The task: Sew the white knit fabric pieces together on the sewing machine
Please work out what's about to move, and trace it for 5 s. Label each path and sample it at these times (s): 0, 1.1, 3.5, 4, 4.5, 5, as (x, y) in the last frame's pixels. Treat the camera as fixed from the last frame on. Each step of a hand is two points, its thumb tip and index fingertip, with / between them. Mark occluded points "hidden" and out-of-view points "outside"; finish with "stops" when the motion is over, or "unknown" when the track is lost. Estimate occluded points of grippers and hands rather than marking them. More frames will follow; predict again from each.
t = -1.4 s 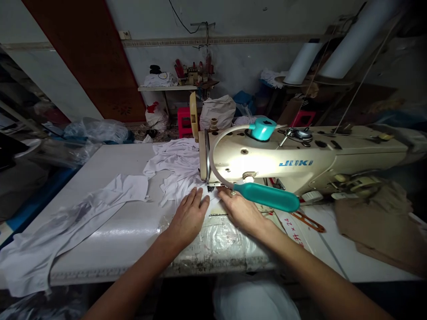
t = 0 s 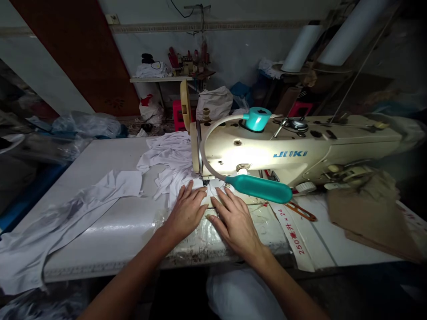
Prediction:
white knit garment section: (183, 184) (181, 183) (169, 157) stops
white knit fabric panel: (75, 211) (75, 211) (71, 203) (13, 222) outside (211, 261)
left hand: (205, 204)/(209, 196) (205, 204)/(210, 197) (69, 169)/(67, 172) (47, 154)/(46, 158) (153, 262)/(156, 260) (162, 196)/(159, 197)
right hand: (212, 216)/(211, 199) (319, 211)/(330, 189) (207, 253)/(199, 241) unknown

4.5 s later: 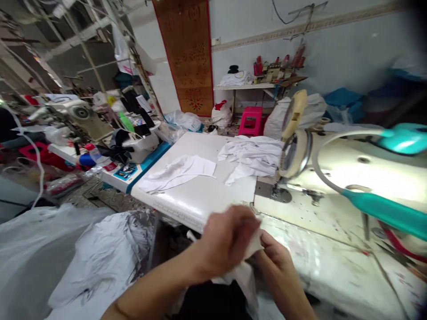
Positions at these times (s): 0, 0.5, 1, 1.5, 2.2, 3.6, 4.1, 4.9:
white knit fabric panel: (242, 267) (291, 256) (283, 225) (283, 217) (277, 211) (273, 214) (279, 216) (279, 216)
left hand: (252, 224)/(254, 224) (244, 184)/(241, 184) (251, 177)/(257, 174) (257, 168)/(260, 166) (249, 206)/(247, 210) (247, 199)/(256, 189) (263, 301)/(288, 304) outside
right hand: (246, 241)/(236, 230) (335, 246)/(332, 257) (321, 211)/(320, 212) (324, 205)/(322, 201) (310, 231)/(313, 240) (301, 223)/(296, 213) outside outside

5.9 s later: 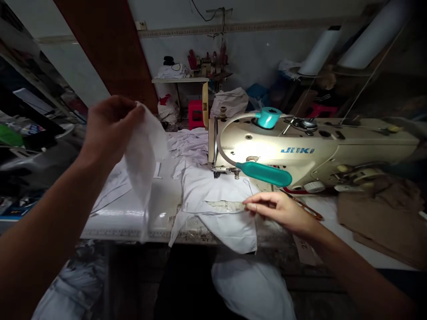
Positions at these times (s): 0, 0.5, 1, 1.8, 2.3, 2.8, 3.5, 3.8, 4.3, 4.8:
white knit fabric panel: (217, 197) (227, 216) (227, 217) (226, 219) (226, 219) (225, 220) (218, 222) (218, 221) (219, 214) (219, 214)
white knit fabric piece: (147, 156) (174, 174) (176, 173) (177, 173) (175, 173) (176, 174) (176, 173) (174, 173) (171, 169) (168, 168)
left hand: (150, 112)/(144, 116) (209, 189)/(208, 194) (209, 193)/(212, 193) (207, 187)/(212, 187) (205, 190)/(212, 190) (201, 195)/(212, 190) (208, 190)/(216, 184) (206, 185)/(213, 178) (206, 175)/(212, 174) (204, 179)/(212, 173)
right hand: (248, 206)/(243, 207) (217, 179)/(217, 183) (206, 181)/(212, 186) (218, 175)/(218, 178) (217, 178)/(217, 181) (220, 183)/(217, 179) (216, 206)/(215, 191) (217, 204)/(215, 190) (218, 197)/(215, 183) (217, 196)/(214, 182)

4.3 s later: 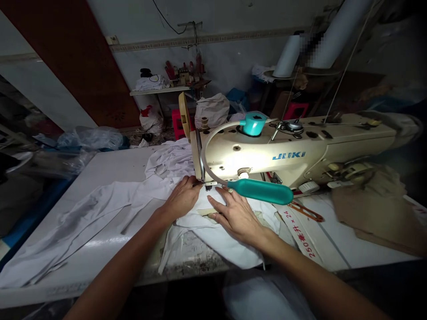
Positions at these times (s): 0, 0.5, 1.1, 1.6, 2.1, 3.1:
white knit fabric panel: (217, 233) (216, 233) (225, 229) (227, 230) (226, 228) (221, 235)
left hand: (197, 191)/(204, 187) (196, 195)/(204, 187) (197, 206)/(210, 198) (197, 206)/(209, 198) (196, 205)/(209, 196) (200, 207)/(209, 197)
right hand: (213, 214)/(208, 198) (212, 214)/(207, 198) (302, 203)/(295, 197) (326, 204)/(320, 188) (263, 219)/(253, 211) (212, 212)/(210, 197)

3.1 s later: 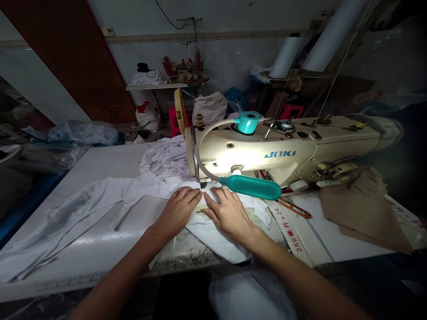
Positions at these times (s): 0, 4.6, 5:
white knit fabric panel: (213, 231) (225, 222) (225, 221)
white knit fabric piece: (150, 188) (178, 205) (179, 205)
left hand: (194, 204)/(203, 194) (215, 220)/(211, 204) (215, 219)/(211, 203)

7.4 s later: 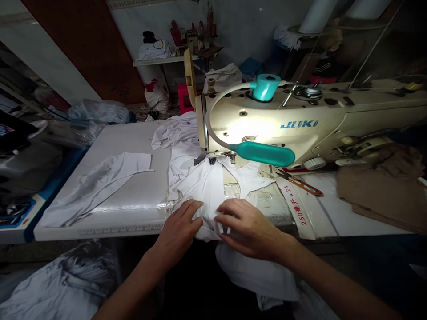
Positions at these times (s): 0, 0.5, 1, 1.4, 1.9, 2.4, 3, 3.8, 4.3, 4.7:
white knit fabric piece: (202, 188) (202, 193) (201, 199) (203, 197) (202, 196) (204, 202) (200, 192) (200, 187) stops
left hand: (189, 223)/(197, 229) (206, 243)/(218, 237) (171, 180)/(171, 171) (149, 169)/(152, 169) (165, 177)/(162, 180) (190, 181)/(192, 172) (218, 232)/(224, 222) (215, 220)/(219, 214) (215, 221)/(222, 216) (214, 229)/(222, 221)
right hand: (227, 233)/(219, 226) (225, 228)/(222, 232) (216, 239)/(224, 229) (219, 239)/(223, 245) (218, 241)/(222, 254) (210, 249)/(215, 263) (231, 216)/(222, 209) (231, 224)/(220, 217) (231, 226)/(221, 216) (225, 226)/(218, 210)

